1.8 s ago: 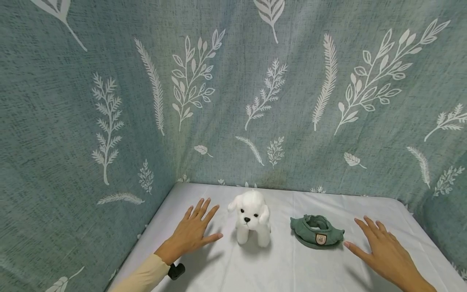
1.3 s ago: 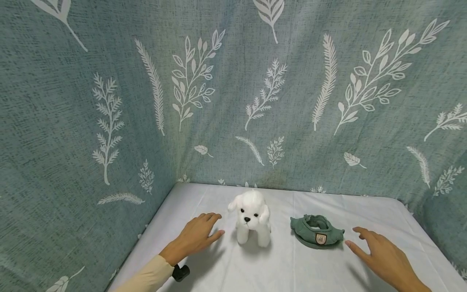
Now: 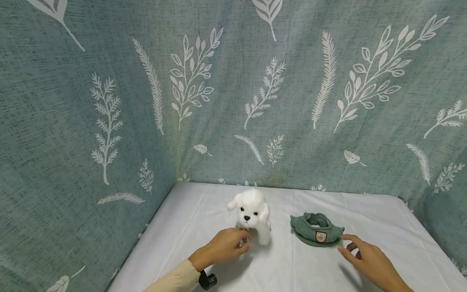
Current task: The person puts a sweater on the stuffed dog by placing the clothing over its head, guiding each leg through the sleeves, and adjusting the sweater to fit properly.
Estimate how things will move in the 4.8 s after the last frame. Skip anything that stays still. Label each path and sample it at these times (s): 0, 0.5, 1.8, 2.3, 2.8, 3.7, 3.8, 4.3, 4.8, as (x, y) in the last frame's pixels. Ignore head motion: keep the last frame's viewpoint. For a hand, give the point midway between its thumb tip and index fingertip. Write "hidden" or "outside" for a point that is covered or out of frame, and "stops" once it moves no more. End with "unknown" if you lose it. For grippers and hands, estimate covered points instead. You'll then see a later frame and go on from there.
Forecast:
left hand: (244, 242) (259, 248) (287, 242) (292, 237) (297, 232) (304, 225) stops
right hand: (331, 241) (330, 241) (326, 237) (323, 235) (323, 231) (319, 227) stops

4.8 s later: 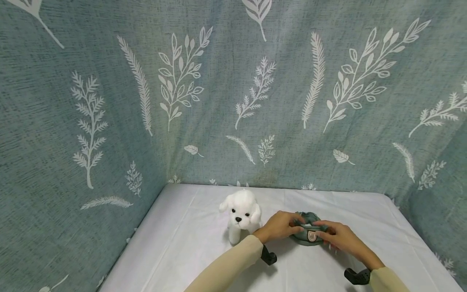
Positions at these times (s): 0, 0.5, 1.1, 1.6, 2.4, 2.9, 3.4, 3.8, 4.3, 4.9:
small green sweater with badge: (309, 230) (309, 231) (308, 230) (309, 230) (311, 228) (313, 227) (312, 224) (311, 223) (311, 220) (309, 217)
left hand: (297, 226) (297, 228) (297, 226) (298, 224) (299, 223) (301, 222) (300, 221) (299, 219) (299, 216) (297, 213)
right hand: (307, 227) (307, 230) (308, 229) (310, 227) (311, 226) (313, 224) (312, 222) (311, 220) (312, 216) (310, 212)

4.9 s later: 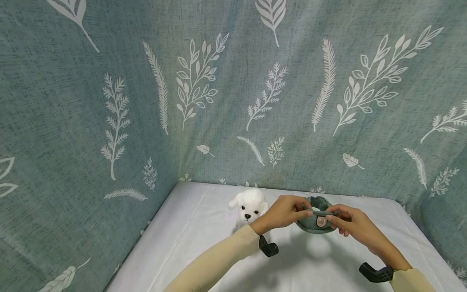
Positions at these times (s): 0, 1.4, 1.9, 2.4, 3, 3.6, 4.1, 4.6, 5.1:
small green sweater with badge: (317, 217) (301, 202) (295, 198) (288, 194) (279, 191) (270, 190) (261, 188) (254, 191) (252, 198)
left hand: (305, 212) (290, 196) (284, 192) (276, 188) (268, 184) (257, 184) (250, 180) (242, 184) (239, 191)
right hand: (319, 212) (304, 198) (297, 195) (290, 192) (281, 190) (270, 189) (263, 187) (256, 190) (253, 195)

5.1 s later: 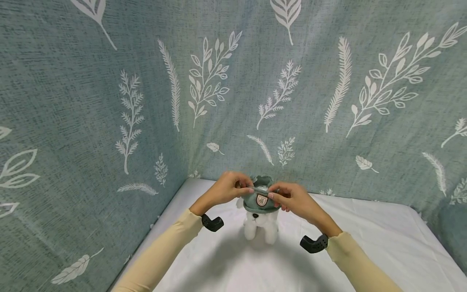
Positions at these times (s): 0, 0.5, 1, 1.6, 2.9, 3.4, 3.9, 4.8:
white stuffed dog: (260, 220) (260, 220) (260, 220) (260, 220) (271, 217) (271, 217) (273, 216) (275, 214)
small green sweater with badge: (261, 197) (260, 203) (260, 204) (259, 208) (267, 215) (267, 215) (269, 218) (272, 220)
left hand: (248, 190) (246, 193) (249, 195) (250, 196) (253, 201) (255, 203) (253, 205) (256, 206)
right hand: (262, 194) (262, 196) (260, 194) (259, 194) (270, 197) (270, 202) (272, 205) (275, 207)

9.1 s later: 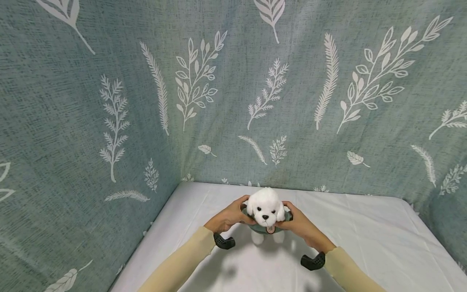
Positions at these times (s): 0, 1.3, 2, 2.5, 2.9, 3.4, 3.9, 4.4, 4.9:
white stuffed dog: (266, 215) (265, 216) (266, 215) (271, 216) (274, 228) (275, 235) (274, 238) stops
small green sweater with badge: (267, 228) (267, 229) (267, 226) (271, 221) stops
left hand: (251, 210) (251, 211) (253, 209) (256, 209) (260, 212) (260, 218) (261, 220) (260, 222) (258, 223)
right hand: (269, 212) (269, 214) (268, 211) (271, 208) (274, 214) (274, 218) (273, 220) stops

